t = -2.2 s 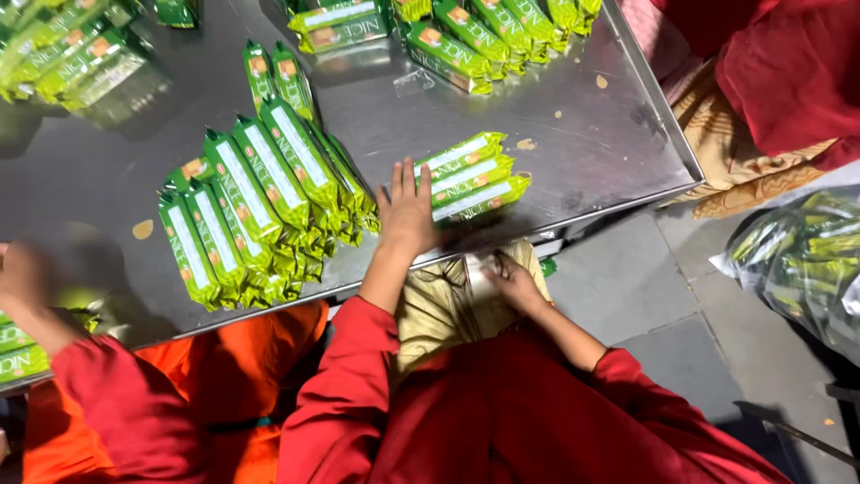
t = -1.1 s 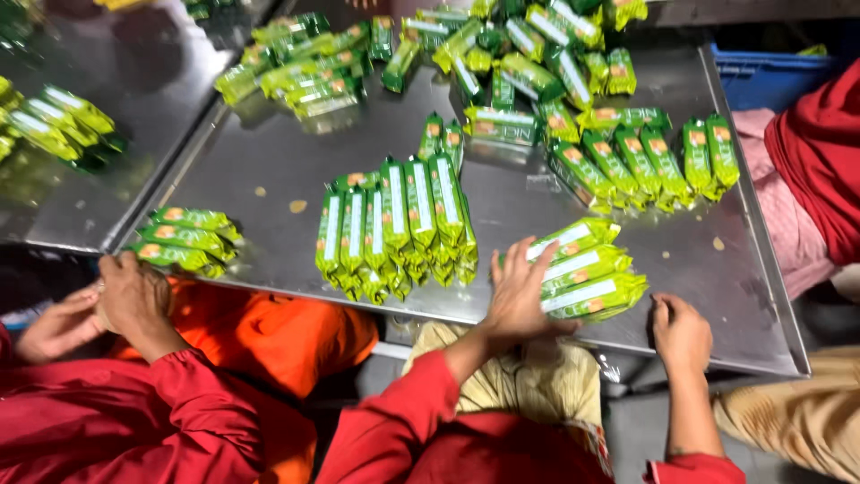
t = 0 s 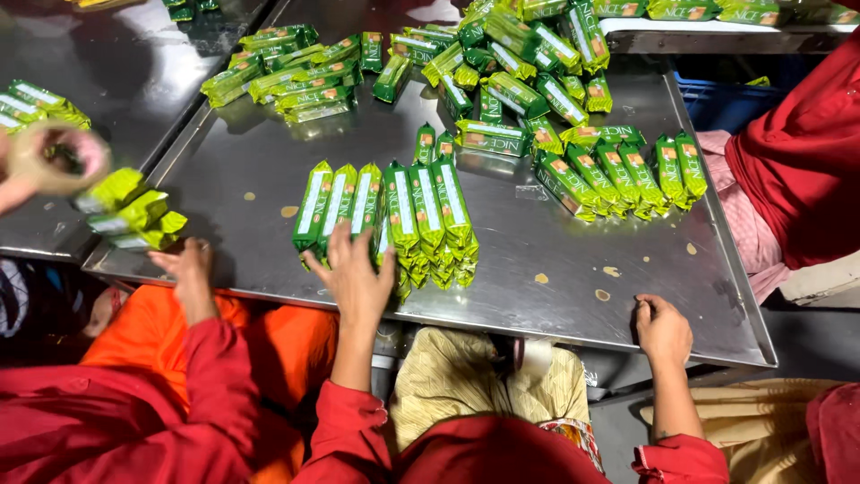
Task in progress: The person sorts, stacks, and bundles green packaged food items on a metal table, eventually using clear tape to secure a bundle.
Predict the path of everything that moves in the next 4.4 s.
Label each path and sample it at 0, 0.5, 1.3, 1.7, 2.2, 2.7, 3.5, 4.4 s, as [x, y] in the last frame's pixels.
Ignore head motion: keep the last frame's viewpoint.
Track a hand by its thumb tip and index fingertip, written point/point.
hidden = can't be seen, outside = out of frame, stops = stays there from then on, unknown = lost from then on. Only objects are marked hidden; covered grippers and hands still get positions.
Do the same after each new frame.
left hand: [391, 249]/[371, 232] outside outside outside [504, 365]/[495, 366] [256, 233]/[243, 211] [462, 313]/[461, 309] outside
right hand: [643, 303]/[642, 297] [644, 297]/[644, 292] [653, 294]/[652, 289] [657, 291]/[656, 286] [665, 287]/[665, 282] [663, 281]/[662, 276] [666, 281]/[663, 276] [660, 292]/[658, 288]

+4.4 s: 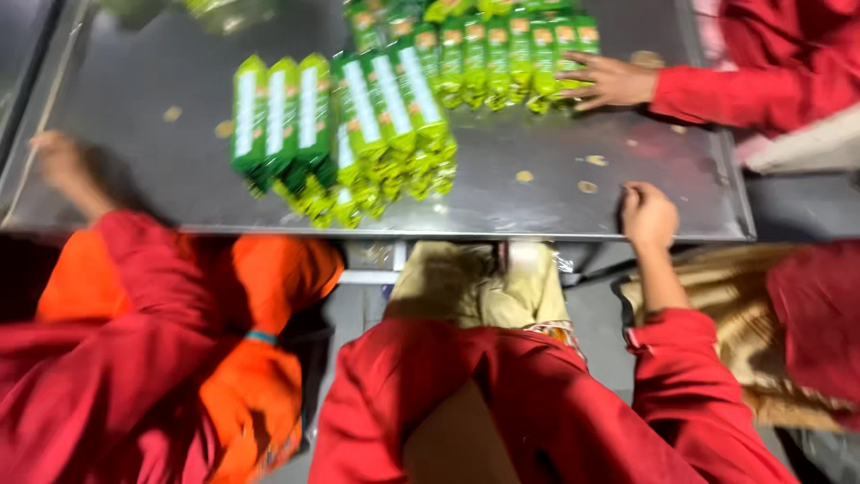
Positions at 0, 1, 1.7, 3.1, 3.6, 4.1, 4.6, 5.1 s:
bundle of three green biscuit packets: [564, 56] [564, 56] [564, 56] [535, 165] [527, 166] [526, 153] [528, 146] [528, 137]
left hand: outside [289, 222]/[289, 208] [436, 163]/[431, 144] [496, 211]/[503, 144] [514, 206]/[492, 121] [516, 191]/[491, 111] [520, 188]/[487, 115] [505, 214]/[505, 193]
right hand: [631, 188]/[630, 184] [633, 183]/[631, 180] [620, 140]/[619, 139] [529, 178]/[536, 126] [571, 134]/[567, 128] [564, 122]/[567, 111] [548, 123]/[562, 111] [595, 192]/[597, 189]

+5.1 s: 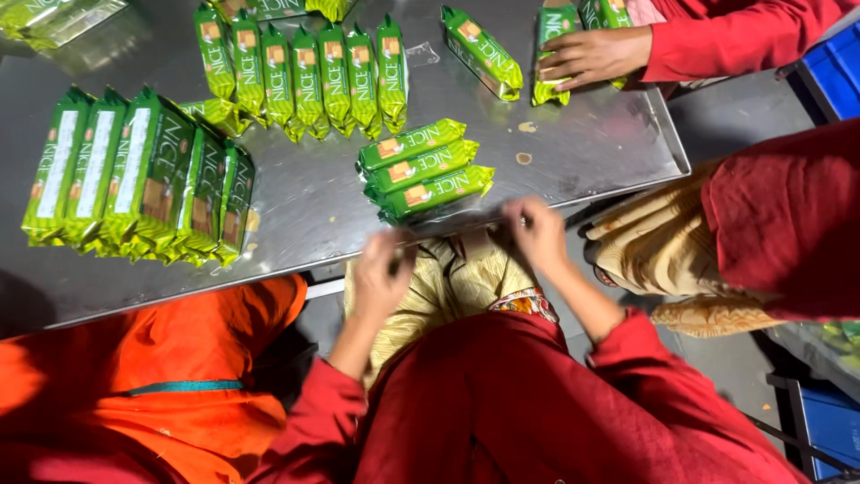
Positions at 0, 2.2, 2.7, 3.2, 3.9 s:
roll of clear tape: [470, 245] [470, 245] [411, 107] [385, 128] [431, 282]
bundle of three green biscuit packets: [423, 171] [388, 202] [393, 186] [403, 195] [416, 186]
left hand: [418, 253]/[411, 232] [376, 176]/[372, 173] [310, 195]/[372, 206] [392, 241]/[377, 160] [391, 230]/[385, 160]
right hand: [506, 209]/[508, 205] [422, 242]/[424, 244] [423, 99]/[408, 98] [369, 127]/[386, 126] [433, 286]/[445, 291]

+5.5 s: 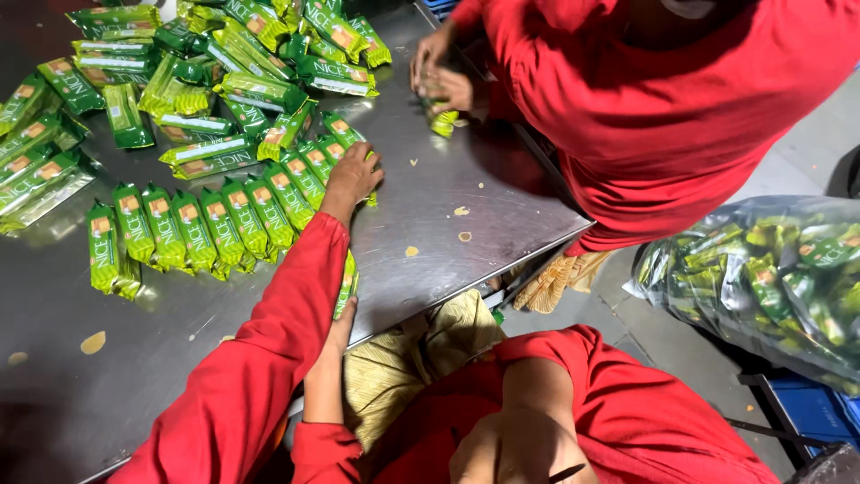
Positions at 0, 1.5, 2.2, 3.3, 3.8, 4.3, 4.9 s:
bundle of three green biscuit packets: [345, 285] [270, 304] [175, 378] stops
green biscuit packet: hidden hidden hidden [214, 150] [215, 109] [191, 110] [223, 137]
left hand: [355, 300]/[313, 284] [294, 296]/[233, 313] [364, 302]/[335, 282] [251, 185]/[175, 189] [202, 122]/[157, 124] [207, 126]/[178, 116] [243, 162]/[213, 153]
right hand: outside [540, 268]/[492, 243] [467, 239]/[464, 236] [265, 60]/[277, 32] [193, 45]/[200, 30] [226, 44]/[242, 18] [307, 137]/[312, 113]

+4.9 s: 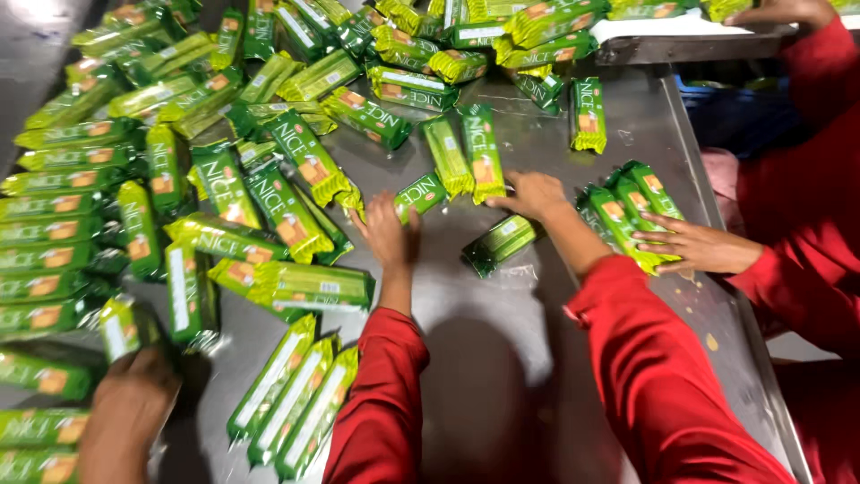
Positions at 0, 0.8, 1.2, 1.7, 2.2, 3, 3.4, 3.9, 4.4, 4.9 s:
bundle of three green biscuit packets: [296, 397] [330, 372] [341, 419] [348, 426] stops
green biscuit packet: [501, 243] [549, 362] [558, 358] [530, 414] [523, 417] [531, 431] [527, 431] [524, 427] [526, 407] [541, 418]
green biscuit packet: [417, 196] [493, 357] [493, 357] [493, 357] [492, 336] [525, 407] [528, 433] [529, 422] [539, 405] [557, 418]
green biscuit packet: hidden hidden hidden hidden hidden hidden hidden [540, 285] [536, 360] [547, 376]
left hand: [419, 209]/[396, 190] [376, 413]/[301, 367] [403, 435]/[322, 411] [492, 442]/[487, 406] [495, 444]/[487, 407] [493, 459]/[487, 427] [499, 459]/[490, 411] [499, 451]/[492, 409] [506, 441]/[480, 340] [522, 457]/[504, 377]
right hand: [491, 198]/[507, 168] [566, 410]/[595, 363] [581, 397]/[590, 369] [518, 336]/[515, 320] [499, 335]/[503, 301] [530, 390]/[520, 351] [531, 291]/[538, 281] [565, 330]/[558, 320] [588, 379]/[589, 351] [594, 390]/[593, 360]

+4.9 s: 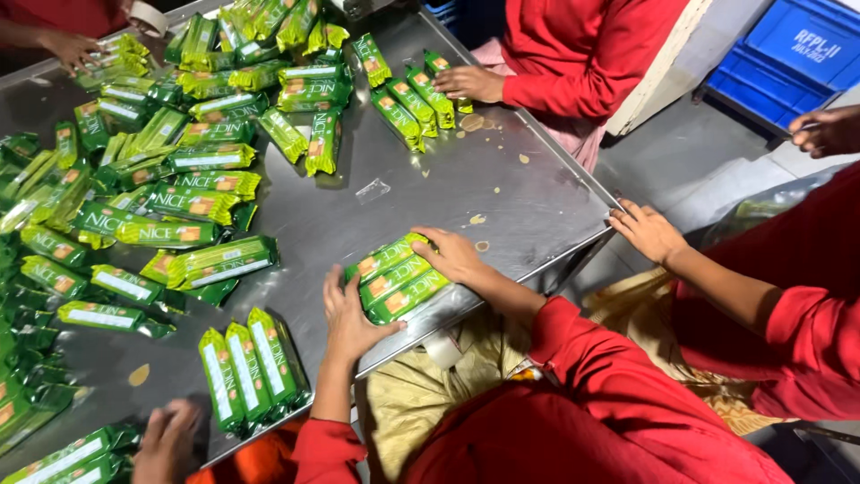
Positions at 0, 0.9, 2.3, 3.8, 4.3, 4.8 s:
roll of clear tape: [442, 350] [442, 350] [454, 413] [441, 376] [337, 219] [350, 237]
green biscuit packet: [408, 296] [410, 300] [399, 316] [409, 333] [387, 306] [408, 307]
green biscuit packet: [396, 277] [397, 281] [382, 295] [395, 314] [371, 284] [400, 287]
green biscuit packet: [386, 258] [384, 260] [366, 277] [384, 296] [357, 263] [391, 268]
left hand: [402, 328]/[352, 275] [413, 327]/[345, 279] [438, 387]/[455, 380] [374, 287]/[372, 282] [351, 354]/[399, 321] [411, 331]/[373, 274]
right hand: [415, 244]/[414, 229] [416, 247]/[413, 232] [472, 428]/[474, 414] [429, 370]/[429, 363] [330, 223]/[345, 206] [343, 250]/[354, 238]

